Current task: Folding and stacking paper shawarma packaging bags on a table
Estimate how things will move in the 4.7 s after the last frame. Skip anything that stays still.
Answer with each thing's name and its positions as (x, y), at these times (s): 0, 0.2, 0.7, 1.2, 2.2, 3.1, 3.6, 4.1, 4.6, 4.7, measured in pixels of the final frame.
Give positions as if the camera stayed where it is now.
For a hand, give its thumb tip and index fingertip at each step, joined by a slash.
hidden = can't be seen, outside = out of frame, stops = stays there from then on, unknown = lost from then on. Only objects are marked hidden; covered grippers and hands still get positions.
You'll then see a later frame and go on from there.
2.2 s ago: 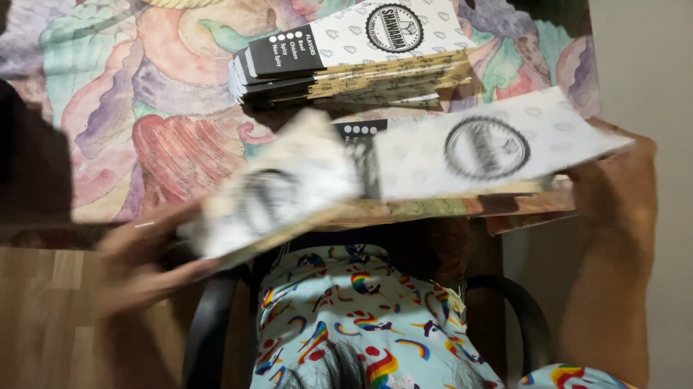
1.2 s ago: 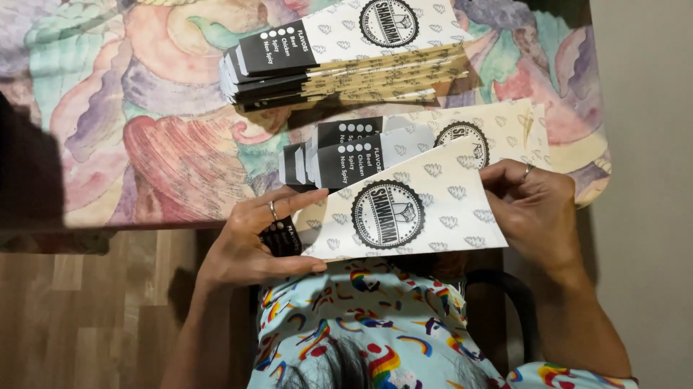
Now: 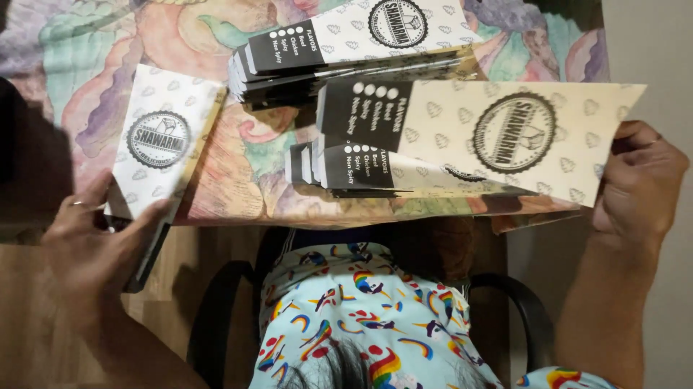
shawarma paper bag: (476, 130) (446, 138) (434, 173) (456, 170) (552, 337) (480, 209) (459, 192) (441, 179) (427, 167) (428, 165)
left hand: (165, 203)/(116, 178) (271, 186)/(209, 132) (377, 184)/(375, 174) (399, 188)/(378, 179) (410, 125)/(399, 144) (438, 200)/(424, 189) (400, 111)/(406, 119) (409, 202)/(406, 178) (191, 153)/(134, 144) (196, 184)/(99, 148)
right hand: (586, 149)/(605, 137) (554, 148)/(570, 141) (526, 172)/(543, 157) (564, 208)/(566, 198) outside/(609, 342) (555, 252)/(538, 221) unknown

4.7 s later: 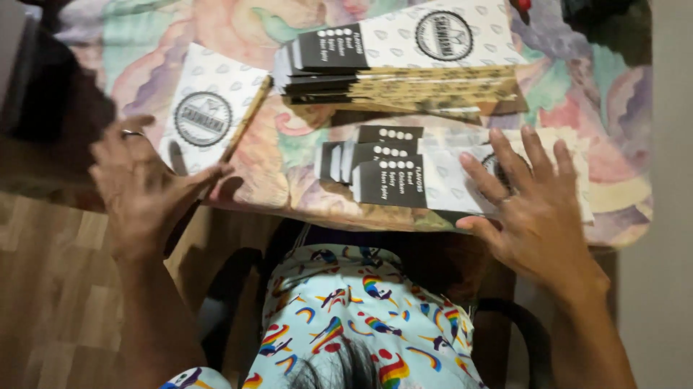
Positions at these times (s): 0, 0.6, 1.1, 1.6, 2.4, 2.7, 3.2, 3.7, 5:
bunch of shawarma paper bags: (197, 135) (173, 141) (450, 209) (447, 206) (464, 207) (477, 217) (527, 360) (510, 312) (491, 256)
shawarma paper bag: hidden hidden hidden hidden hidden hidden (479, 160) (462, 170) (462, 166)
left hand: (232, 167)/(149, 121) (173, 171)/(87, 118) (379, 246)/(385, 179) (398, 252)/(405, 181) (424, 240)/(400, 228) (442, 236)/(418, 220) (464, 122)/(452, 118) (474, 243)/(467, 173) (472, 273)/(460, 267)
right hand: (456, 221)/(462, 164) (501, 209)/(497, 160) (517, 193)/(541, 174) (545, 195)/(548, 180) (495, 256)/(505, 241) (495, 230)/(485, 232) outside (565, 369)/(536, 319) (512, 259)/(504, 250)

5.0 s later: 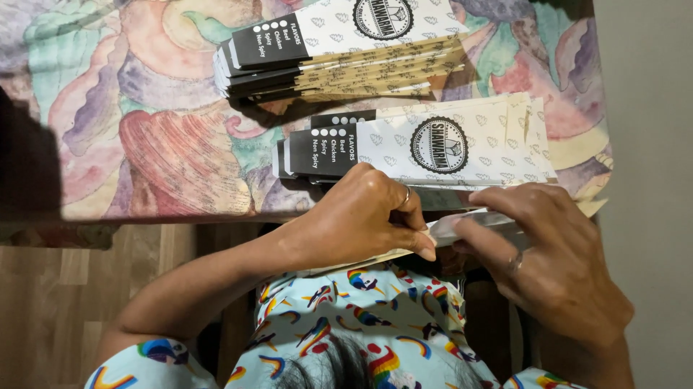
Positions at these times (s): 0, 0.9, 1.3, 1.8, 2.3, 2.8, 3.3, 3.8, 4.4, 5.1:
bunch of shawarma paper bags: (444, 232) (468, 318) (458, 282) (440, 241) (444, 238) (469, 250) (481, 264) (439, 227) (446, 228) (443, 216)
shawarma paper bag: hidden (429, 117) (418, 129) stops
shawarma paper bag: hidden hidden hidden hidden hidden (444, 183) (428, 132) (415, 147) stops
left hand: (436, 251)/(425, 247) (401, 92)/(385, 107) (421, 191)/(406, 193) (426, 247)/(420, 241) (434, 257)/(414, 242) (411, 127)/(400, 138) (400, 144)/(395, 138) (419, 224)/(403, 234) (432, 238)/(402, 219) (427, 262)/(411, 220)
right hand: (474, 231)/(462, 223) (502, 345)/(491, 318) (503, 317)/(481, 280) (474, 250)/(467, 230) (482, 239)/(467, 234) (497, 291)/(508, 273) (519, 306)/(512, 284) (479, 233)/(470, 220) (466, 225)/(477, 219) (484, 228)/(474, 212)

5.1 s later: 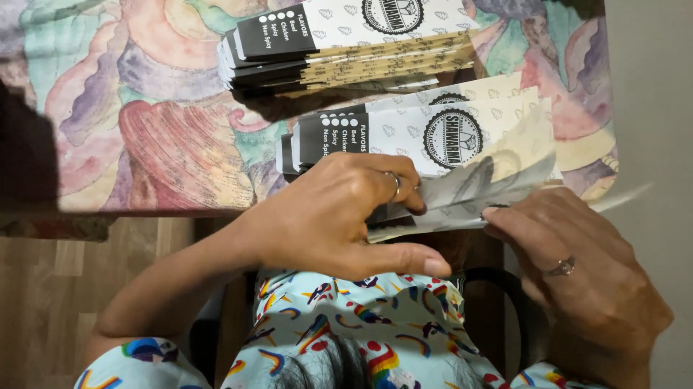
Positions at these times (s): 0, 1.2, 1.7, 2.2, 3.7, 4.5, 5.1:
bunch of shawarma paper bags: (455, 214) hidden hidden (454, 142) (392, 238) (419, 237) (451, 214)
right hand: (498, 227)/(487, 211) (423, 168)/(423, 156) (449, 144)/(473, 68) (612, 48)/(630, 63) (435, 289)/(413, 209) (563, 272)/(563, 159) (490, 205)/(499, 207)

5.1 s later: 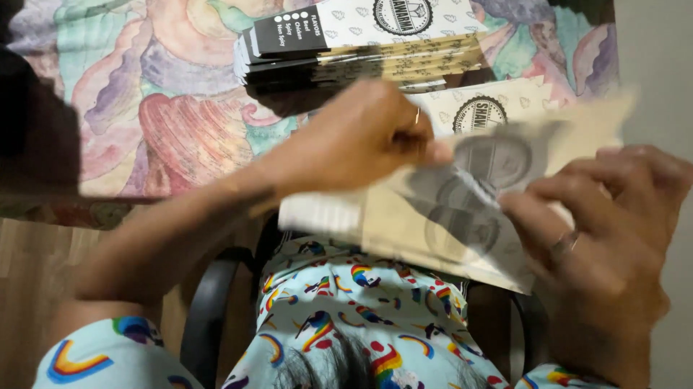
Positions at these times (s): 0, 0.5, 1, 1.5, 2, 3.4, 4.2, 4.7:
bunch of shawarma paper bags: (455, 205) (469, 144) (480, 97) (438, 142) stops
bunch of shawarma paper bags: hidden hidden hidden hidden hidden (371, 21) (373, 21) (433, 83)
left hand: (450, 149)/(402, 158) (454, 65)/(450, 88) (411, 232)/(374, 218) (395, 206)/(418, 81) (386, 182)/(418, 92) (365, 117)/(350, 72) (356, 51)/outside (372, 87)/(389, 32)

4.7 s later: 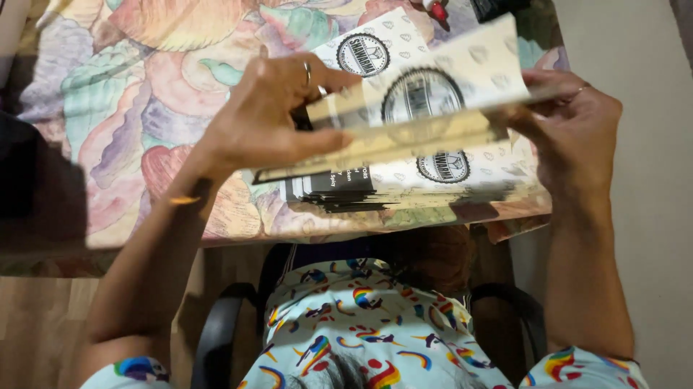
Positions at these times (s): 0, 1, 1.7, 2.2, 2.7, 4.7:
bunch of shawarma paper bags: (401, 117) (331, 167) (316, 182) (381, 203) (369, 211) hidden
shawarma paper bag: hidden (468, 146) (401, 145) (401, 145) (401, 145) hidden
left hand: (346, 126)/(356, 77) (267, 218)/(266, 144) (239, 245)/(224, 182) (323, 252)/(322, 179) (312, 259)/(307, 186) (408, 194)/(398, 170)
right hand: (499, 109)/(512, 87) (526, 129)/(530, 129) (510, 152)/(505, 147) (467, 181)/(475, 163) (457, 177)/(459, 167) unknown

